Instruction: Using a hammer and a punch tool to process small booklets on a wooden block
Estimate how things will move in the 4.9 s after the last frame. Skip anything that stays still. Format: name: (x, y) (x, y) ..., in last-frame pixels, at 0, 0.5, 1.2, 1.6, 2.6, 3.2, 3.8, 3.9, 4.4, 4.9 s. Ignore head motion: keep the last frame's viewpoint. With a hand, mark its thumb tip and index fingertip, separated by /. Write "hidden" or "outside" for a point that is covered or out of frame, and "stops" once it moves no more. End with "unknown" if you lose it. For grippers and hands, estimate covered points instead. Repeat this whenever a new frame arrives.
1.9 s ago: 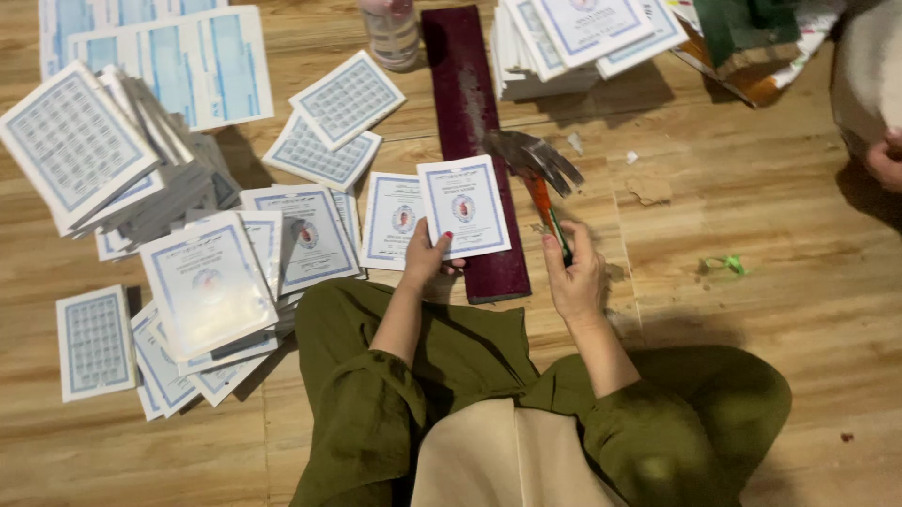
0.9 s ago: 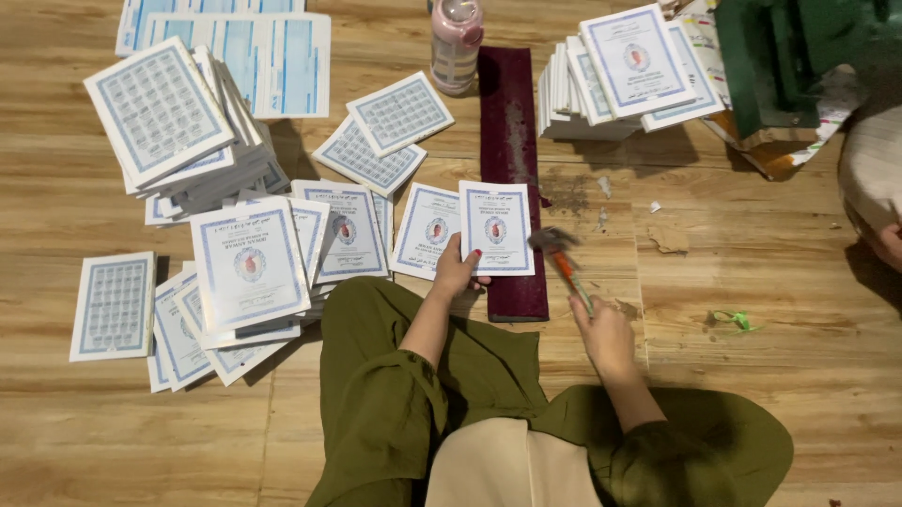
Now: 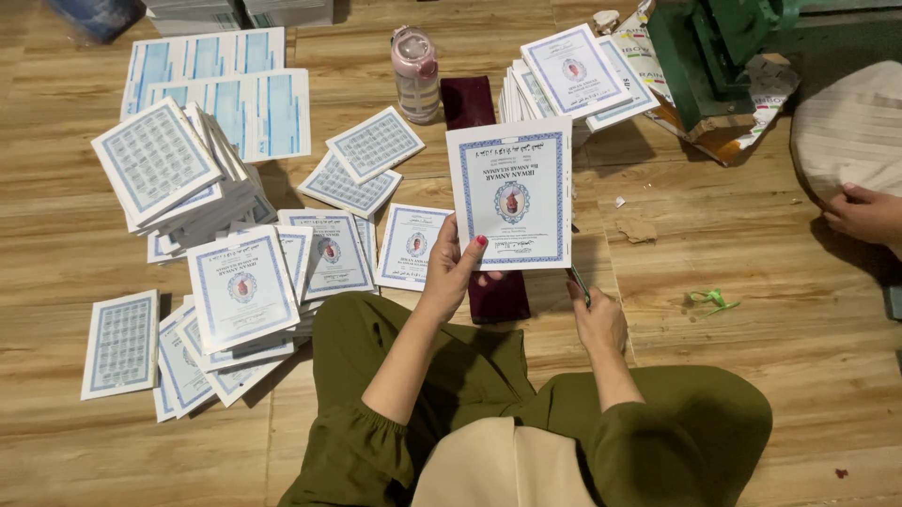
claw hammer with orange and green handle: (576, 280) (547, 272) (546, 270) (544, 267) (543, 270) (556, 260) (521, 242) (520, 234) (537, 229) (534, 254)
white booklet with blue border: (512, 197) (267, 228) (234, 284) stops
white booklet with blue border: (414, 246) (414, 246) (420, 247) (425, 253) (433, 268) (467, 244) (474, 257) stops
left hand: (481, 237)/(477, 214) (250, 272)/(226, 256) (412, 248)/(380, 220) (426, 260)/(380, 232) (426, 276)/(384, 253) (459, 248)/(449, 247) (456, 264)/(436, 256) (455, 263)/(436, 255) (456, 260)/(440, 254) (458, 256)/(441, 249)
right hand: (573, 286)/(585, 312) (556, 295)/(570, 314) (555, 290)/(568, 308) (554, 288)/(565, 305) (552, 290)/(563, 307) (562, 283)/(570, 301) (521, 261)/(531, 273) (522, 256)/(531, 270) (533, 243)/(540, 259) (539, 272)/(549, 289)

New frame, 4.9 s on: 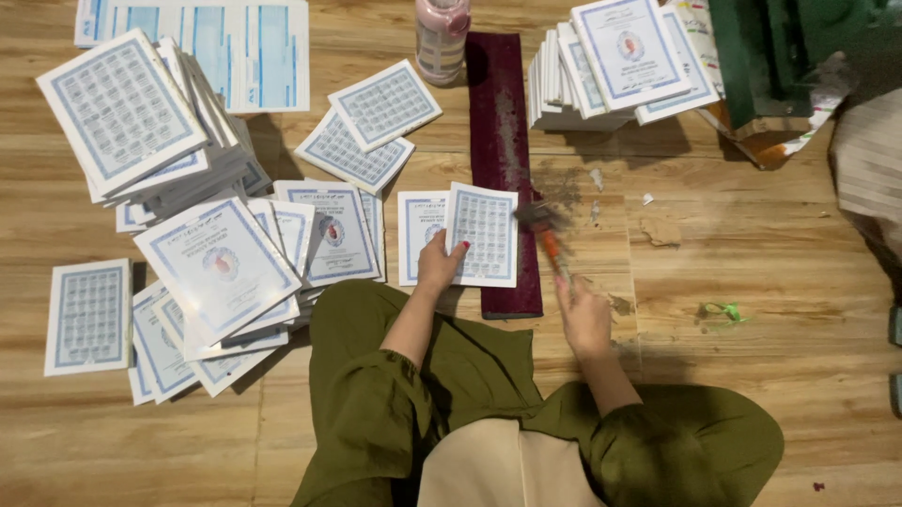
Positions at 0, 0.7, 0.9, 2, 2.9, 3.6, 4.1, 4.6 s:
claw hammer with orange and green handle: (554, 256) (567, 260) (557, 270) (560, 276) (553, 271) (542, 256) (563, 247) (558, 239)
right hand: (559, 278)/(565, 294) (570, 277)/(572, 294) (557, 292)/(567, 308) (560, 298)/(569, 310) (564, 295)/(577, 308) (548, 281)/(561, 299) (564, 270)/(565, 287) (552, 263)/(555, 275)

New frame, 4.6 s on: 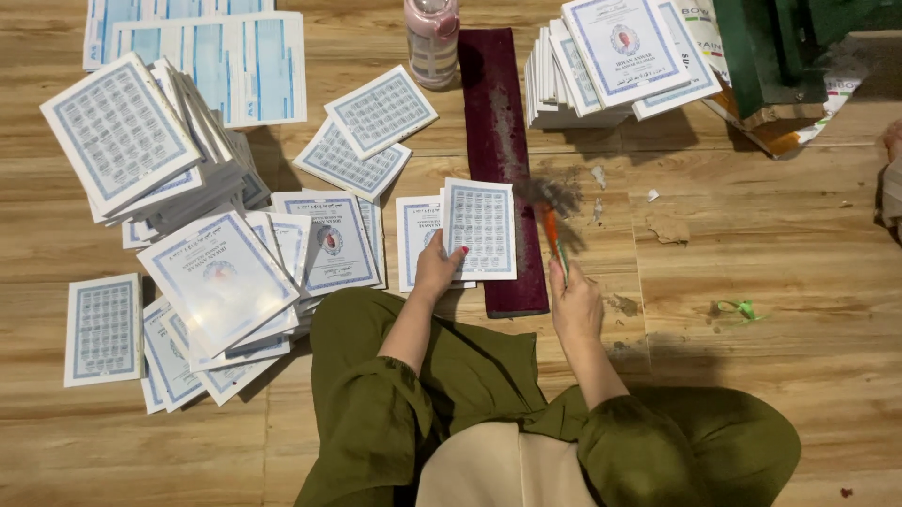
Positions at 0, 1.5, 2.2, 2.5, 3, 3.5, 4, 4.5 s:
claw hammer with orange and green handle: (555, 241) (591, 266) (562, 267) (561, 263) (576, 236) (551, 245) (540, 243) (572, 237)
white booklet with blue border: (479, 230) (501, 241) (485, 240) (487, 238) (485, 243) (486, 244) (485, 242) (486, 231)
left hand: (464, 249)/(447, 232) (485, 204)/(503, 197) (458, 253)/(441, 249) (486, 249)/(459, 243) (476, 258)/(469, 254) (475, 261)/(469, 256) (473, 259)/(465, 252) (471, 249)/(465, 244)
right hand: (549, 266)/(554, 278) (594, 286)/(585, 310) (564, 290)/(563, 314) (561, 292)/(560, 311) (569, 258)/(571, 277) (548, 273)/(558, 289) (545, 270)/(560, 281) (569, 265)/(573, 284)

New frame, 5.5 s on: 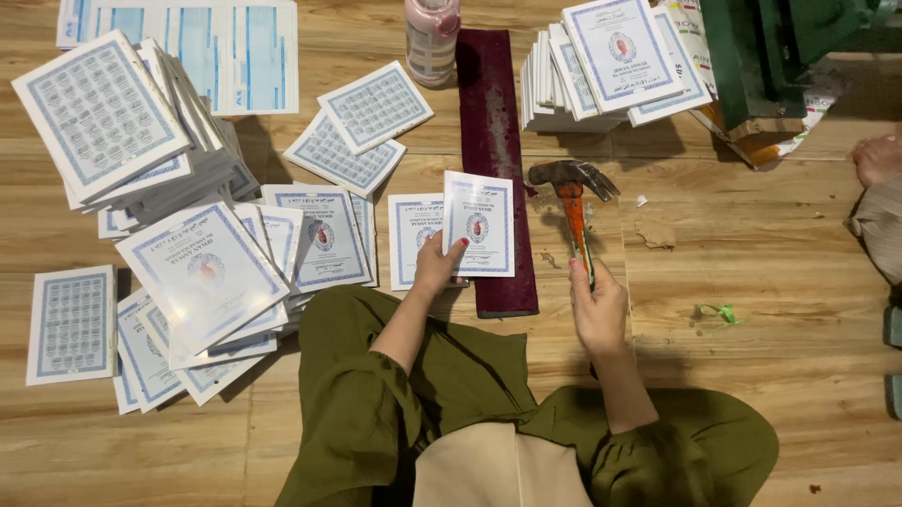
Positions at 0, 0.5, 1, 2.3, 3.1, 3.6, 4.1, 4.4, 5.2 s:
claw hammer with orange and green handle: (578, 232) (554, 247) (539, 258) (556, 257) (582, 240) (569, 268) (539, 276) (568, 245) (555, 248)
white booklet with blue border: (478, 225) (479, 226) (478, 227) (470, 218) (474, 205) (469, 207) (467, 207) (469, 208) (473, 216)
left hand: (468, 241)/(458, 232) (466, 243)/(457, 234) (466, 244)/(454, 236) (462, 236)/(443, 221) (465, 225)/(457, 216) (452, 229)/(440, 217) (456, 230)/(439, 213) (459, 230)/(447, 217) (460, 239)/(437, 222)
right hand: (576, 260)/(571, 283) (549, 279)/(555, 293) (542, 285)/(553, 297) (549, 282)/(552, 295) (580, 267)/(577, 292) (568, 292)/(574, 304) (542, 305)/(555, 315) (563, 273)/(566, 291) (556, 275)/(558, 290)

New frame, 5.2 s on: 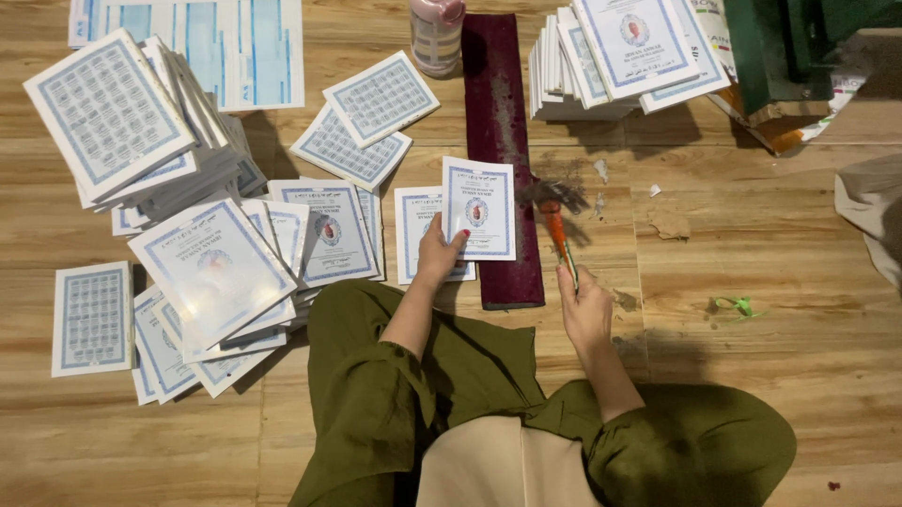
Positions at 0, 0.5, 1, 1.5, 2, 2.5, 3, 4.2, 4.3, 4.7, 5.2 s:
claw hammer with orange and green handle: (561, 242) (560, 226) (580, 222) (551, 223) (549, 224) (592, 257) (581, 301) (540, 266) stops
white booklet with blue border: (478, 210) (476, 211) (483, 216) (478, 224) (479, 218) (551, 238) (532, 231) (317, 177) stops
white booklet with blue border: (421, 232) (421, 232) (421, 232) (421, 232) (421, 232) (421, 232) (421, 232) (421, 232) (432, 236) (433, 235) (443, 202)
left hand: (465, 233)/(442, 216) (466, 235)/(442, 217) (473, 237)/(450, 220) (465, 244)/(442, 229) (464, 242)/(453, 227) (527, 304)/(555, 284) (506, 275)/(513, 262) (441, 248)/(401, 197) (445, 239)/(401, 203) (425, 228)/(405, 226) (423, 211)/(418, 203)
right hand: (562, 269)/(564, 285) (557, 249)/(557, 257) (579, 243)/(572, 267) (548, 250)/(555, 267) (550, 251)/(550, 268) (598, 282)/(587, 302) (568, 297)/(562, 307) (550, 290)/(545, 308) (549, 288)/(546, 307) (548, 287)/(544, 308) (551, 294)/(546, 313)

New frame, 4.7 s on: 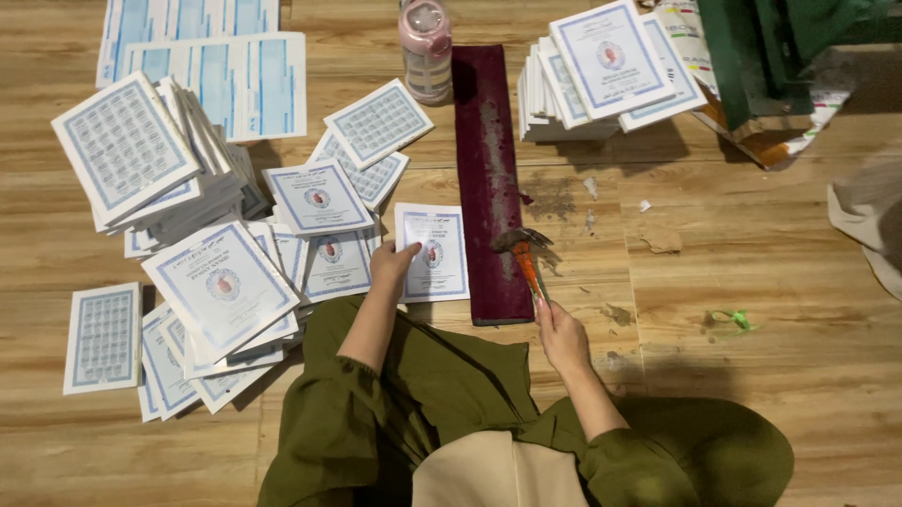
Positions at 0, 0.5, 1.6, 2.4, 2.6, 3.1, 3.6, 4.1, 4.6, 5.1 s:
claw hammer with orange and green handle: (533, 279) (531, 282) (546, 235) (550, 249) (532, 255) (542, 238) (560, 251) (534, 272) (531, 258) (547, 251)
white booklet with blue border: (431, 253) (433, 221) (477, 248) (477, 244) (477, 243) (476, 242) (472, 237) stops
left hand: (422, 247)/(404, 246) (413, 229)/(409, 221) (472, 261)/(452, 245) (471, 257)/(450, 241) (470, 256)/(454, 240) (468, 255)/(450, 238) (461, 249)/(449, 237) stops
right hand: (541, 301)/(539, 323) (542, 308)/(539, 327) (539, 263)/(540, 275) (550, 278)/(543, 295) (531, 286)/(541, 300) (543, 266)/(553, 283) (556, 280)/(551, 303) (534, 297)/(546, 314) (534, 289)/(546, 301) (547, 279)/(551, 292)

